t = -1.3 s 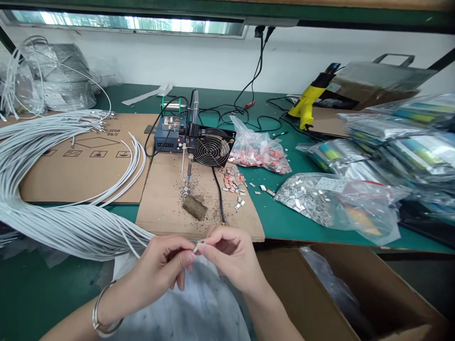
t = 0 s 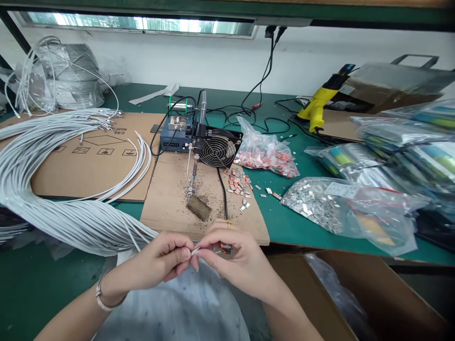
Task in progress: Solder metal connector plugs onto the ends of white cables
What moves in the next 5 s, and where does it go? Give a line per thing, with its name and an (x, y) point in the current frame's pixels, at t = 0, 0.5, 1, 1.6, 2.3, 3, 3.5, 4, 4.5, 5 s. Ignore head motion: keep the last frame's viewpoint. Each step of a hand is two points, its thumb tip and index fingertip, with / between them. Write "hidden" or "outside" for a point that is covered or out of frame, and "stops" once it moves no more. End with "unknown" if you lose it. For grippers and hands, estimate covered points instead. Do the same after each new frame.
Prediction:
white cable: (135, 242) (135, 235) (131, 239) (134, 234) (140, 232) (155, 240) (140, 239) (146, 231) (147, 226) (148, 224)
orange and silver connector plug: hidden hidden hidden hidden hidden (240, 187) (222, 186) (196, 185) stops
left hand: (196, 249)/(192, 270) (192, 250)/(189, 269) (197, 252)/(189, 265) (197, 241)/(196, 253) (198, 234)/(189, 253) (187, 204)/(183, 213) (190, 193)/(187, 197) (192, 190)/(195, 193) stops
right hand: (200, 250)/(199, 255) (196, 248)/(193, 251) (200, 245)/(203, 249) (218, 228)/(221, 233) (203, 234)/(201, 238) (239, 183)/(242, 189) (220, 185)/(219, 188) (195, 185)/(196, 187) stops

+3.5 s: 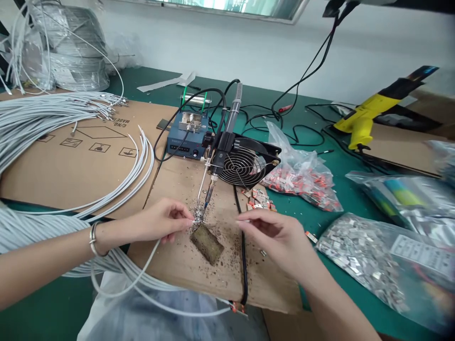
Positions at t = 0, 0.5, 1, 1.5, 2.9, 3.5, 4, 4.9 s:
white cable: (117, 295) (128, 281) (129, 276) (131, 274) (130, 275) (131, 273) (135, 269) (138, 267)
orange and silver connector plug: (242, 221) (205, 214) (207, 213) stops
left hand: (196, 224)/(190, 226) (198, 218)/(201, 219) (200, 215)/(204, 221) (200, 214)/(204, 218) (200, 213)/(204, 218) (202, 214)/(203, 219) (202, 214)/(203, 221) (204, 214)/(200, 221)
right hand: (240, 220)/(237, 221) (205, 216)/(205, 213) (206, 215)/(206, 213) (207, 214)/(207, 212) stops

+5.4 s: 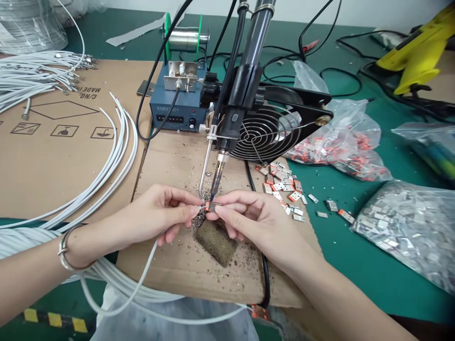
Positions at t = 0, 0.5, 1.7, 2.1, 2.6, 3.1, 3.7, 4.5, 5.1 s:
white cable: (111, 314) (108, 312) (111, 299) (110, 300) (111, 300) (113, 304) stops

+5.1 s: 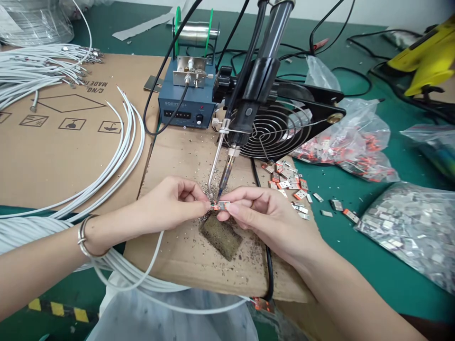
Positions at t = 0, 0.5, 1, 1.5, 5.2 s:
brown cleaning sponge: (221, 237) (221, 237) (221, 237) (221, 237) (232, 208)
right hand: (222, 205)/(216, 203) (219, 207)/(216, 204) (222, 208)/(217, 205) (222, 209)/(217, 203) (236, 205)/(235, 208)

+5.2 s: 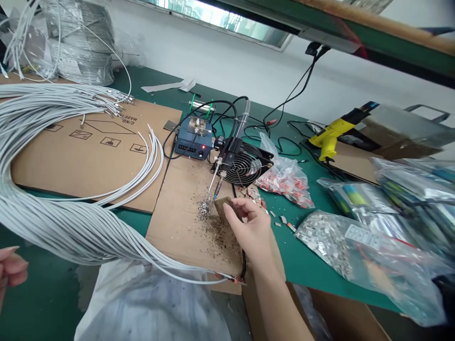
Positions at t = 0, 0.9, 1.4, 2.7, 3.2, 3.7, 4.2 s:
white cable: hidden (141, 182) (202, 181) (133, 272) (134, 274) (134, 273) (139, 267)
brown cleaning sponge: (225, 208) (209, 233) stops
right hand: (227, 206)/(226, 209) (229, 235)/(227, 220) (262, 272)/(257, 260) (215, 302)/(217, 312) (214, 299)/(211, 304) (212, 307)/(212, 325) (219, 291)/(218, 273)

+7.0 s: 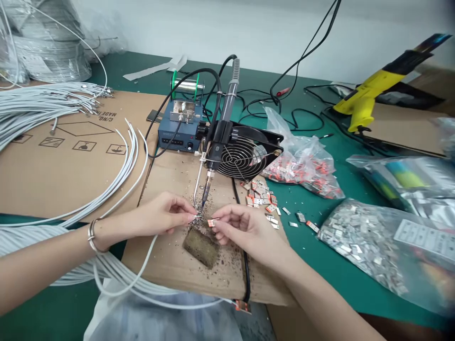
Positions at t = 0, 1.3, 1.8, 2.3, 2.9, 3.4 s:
orange and silver connector plug: (213, 223) (205, 212) stops
right hand: (209, 223)/(211, 220) (203, 212)/(205, 213) stops

